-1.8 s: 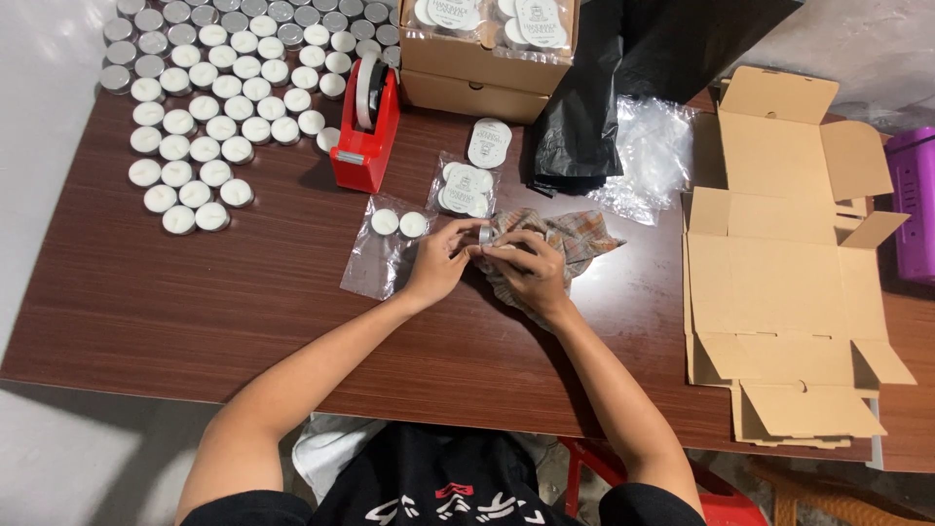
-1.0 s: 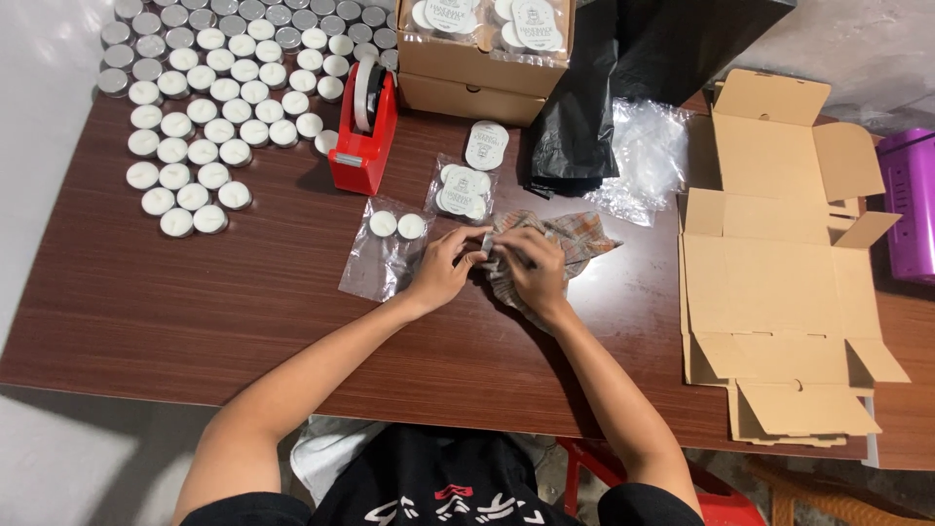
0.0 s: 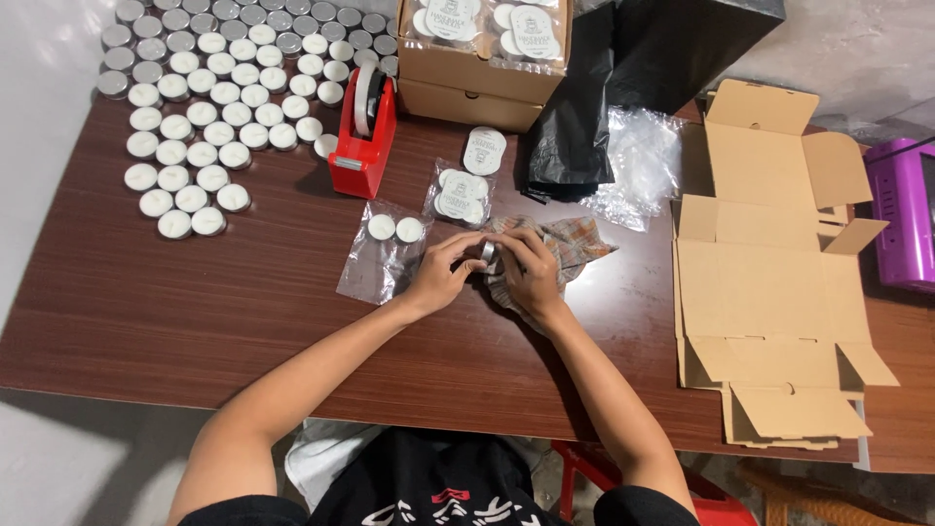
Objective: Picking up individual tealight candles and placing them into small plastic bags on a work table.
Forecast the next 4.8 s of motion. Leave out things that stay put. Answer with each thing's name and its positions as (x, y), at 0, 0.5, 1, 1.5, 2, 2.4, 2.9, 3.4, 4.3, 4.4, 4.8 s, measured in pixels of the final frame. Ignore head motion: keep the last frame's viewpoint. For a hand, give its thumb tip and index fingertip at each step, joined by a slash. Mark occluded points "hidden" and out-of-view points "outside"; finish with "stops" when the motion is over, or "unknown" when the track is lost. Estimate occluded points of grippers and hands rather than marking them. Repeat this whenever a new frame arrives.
right hand: (503, 237)/(488, 233) (488, 249)/(479, 249) (492, 249)/(491, 249) (498, 244)/(495, 243) (499, 244)/(494, 238) (491, 257)/(497, 240) (489, 246)/(495, 234) (498, 240)/(497, 237) (495, 251)/(499, 249) (500, 242)/(498, 240) (491, 252)/(488, 250)

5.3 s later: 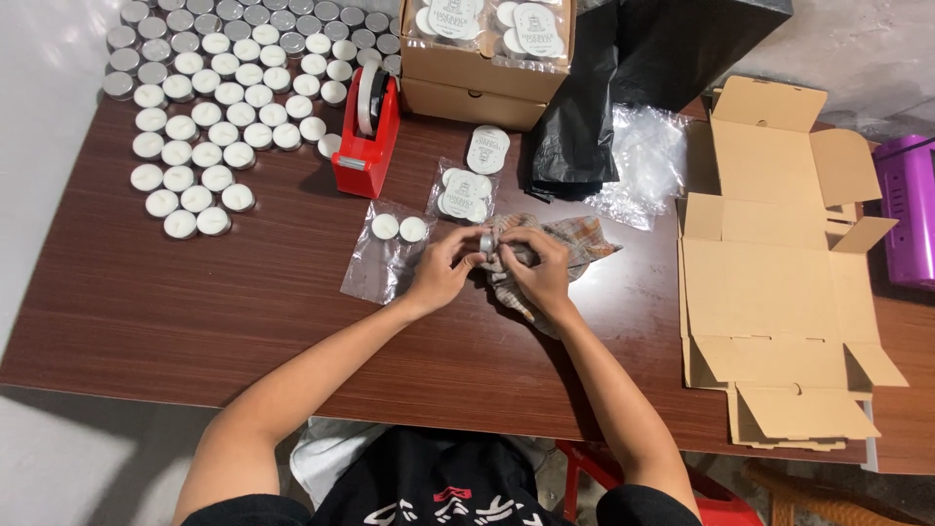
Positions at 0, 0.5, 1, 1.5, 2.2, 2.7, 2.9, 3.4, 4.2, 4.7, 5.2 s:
left hand: (489, 253)/(491, 231) (488, 254)/(483, 237) (487, 253)/(484, 237) (488, 255)/(485, 237) (488, 255)/(485, 232) (484, 247)/(481, 225) (483, 247)/(480, 223) (485, 248)/(487, 227) (481, 245)/(481, 225) (493, 261)/(493, 233) (442, 267)/(443, 237)
right hand: (500, 245)/(500, 243) (499, 248)/(493, 246) (499, 242)/(490, 238) (497, 250)/(488, 248) (493, 257)/(488, 257) (494, 249)/(497, 244) (493, 247)/(497, 243) (501, 240)/(494, 231) (486, 258)/(483, 257) (501, 249)/(498, 227) (491, 262)/(496, 239)

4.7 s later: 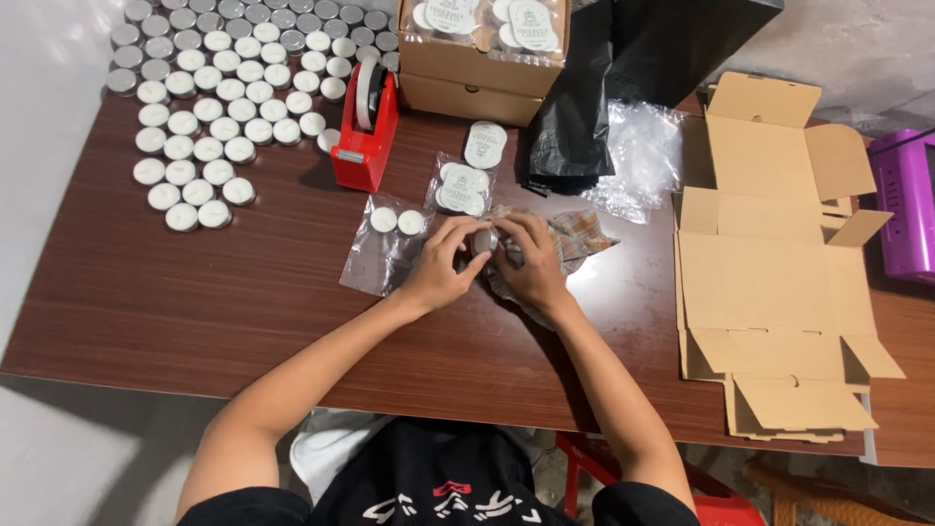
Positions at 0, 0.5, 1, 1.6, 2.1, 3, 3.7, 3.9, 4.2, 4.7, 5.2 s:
white tealight candle in metal cup: (485, 241) (481, 247) (463, 259) (433, 279) (395, 302) (385, 250) (390, 251) (396, 252) stops
small clear plastic bag with tealights: (384, 244) (389, 250) (410, 262) (411, 260) (411, 259) (409, 256) (409, 259) (409, 258) (409, 259) (406, 254) (400, 255)
left hand: (489, 253)/(489, 225) (439, 260)/(439, 230) (422, 312)/(413, 254) (398, 317)/(394, 296) (401, 287)/(398, 284) (399, 285)/(400, 281) (400, 303)/(398, 266) (404, 307)/(398, 253) (406, 306)/(398, 252) (410, 297)/(390, 238) (356, 253)/(336, 218)
right hand: (497, 241)/(493, 219) (487, 255)/(492, 231) (468, 273)/(477, 246) (456, 284)/(455, 271) (433, 311)/(435, 301) (413, 314)/(417, 287) (420, 308)/(423, 276) (431, 293)/(437, 258) (429, 294)/(430, 255) (428, 299)/(421, 257) (427, 299)/(420, 257)

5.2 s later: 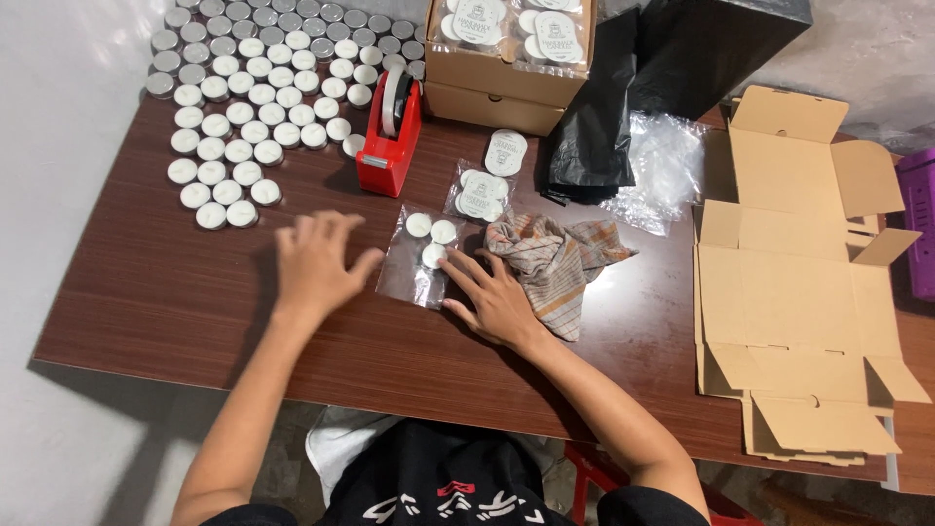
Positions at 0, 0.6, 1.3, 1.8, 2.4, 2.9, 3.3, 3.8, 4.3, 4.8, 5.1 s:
white tealight candle in metal cup: (434, 256) (418, 237) stops
white tealight candle in metal cup: (266, 193) (284, 200) (294, 213) (478, 263) (488, 252) (497, 248) stops
small clear plastic bag with tealights: (419, 257) (417, 255) (417, 255) (416, 248) (391, 239) stops
left hand: (377, 253)/(358, 219) (293, 219)/(289, 196) (300, 225)/(295, 203) (484, 278)/(488, 251) (486, 261)/(485, 234) (502, 249)/(503, 231) stops
right hand: (445, 302)/(439, 260) (444, 302)/(447, 263) (456, 293)/(446, 276) (517, 269)/(505, 248) (515, 252)/(519, 250) (510, 251)/(507, 237) (511, 245)/(506, 237) (511, 242)/(514, 217) (502, 253)/(500, 247) (502, 262)/(499, 247) (503, 263)/(499, 241)

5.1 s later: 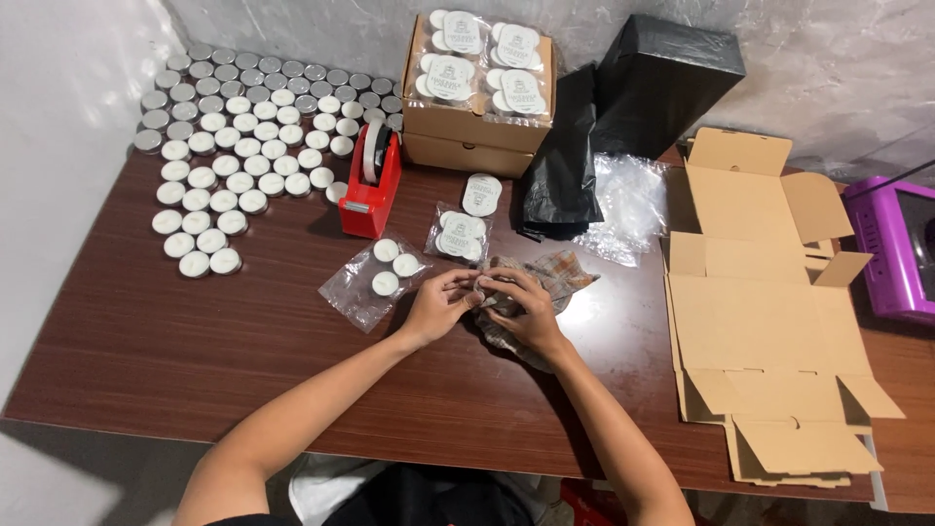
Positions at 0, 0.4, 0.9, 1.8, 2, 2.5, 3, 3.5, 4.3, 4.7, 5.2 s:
right hand: (483, 301)/(478, 280) (487, 298)/(481, 275) (485, 301)/(483, 278) (485, 302)/(482, 274) (482, 300)/(483, 276) (483, 301)/(481, 280) (485, 300)/(482, 268) (488, 306)/(489, 276) (492, 298)/(487, 286) (500, 284)/(491, 271) (493, 287)/(483, 275)

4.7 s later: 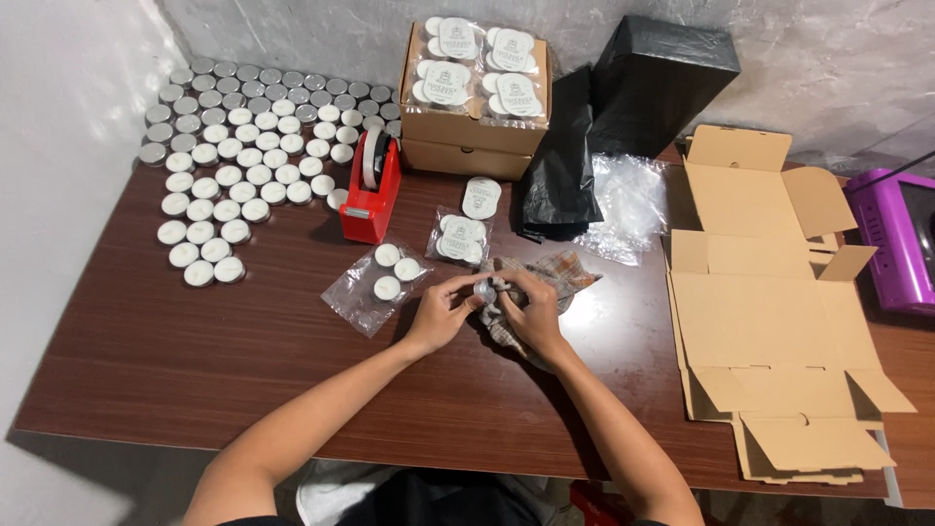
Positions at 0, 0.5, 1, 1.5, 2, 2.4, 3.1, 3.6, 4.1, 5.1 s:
right hand: (500, 284)/(491, 272) (493, 288)/(482, 275) (493, 282)/(488, 277) (492, 286)/(487, 281) (485, 299)/(482, 296) (490, 288)/(490, 279) (495, 286)/(489, 282) (493, 291)/(483, 287) stops

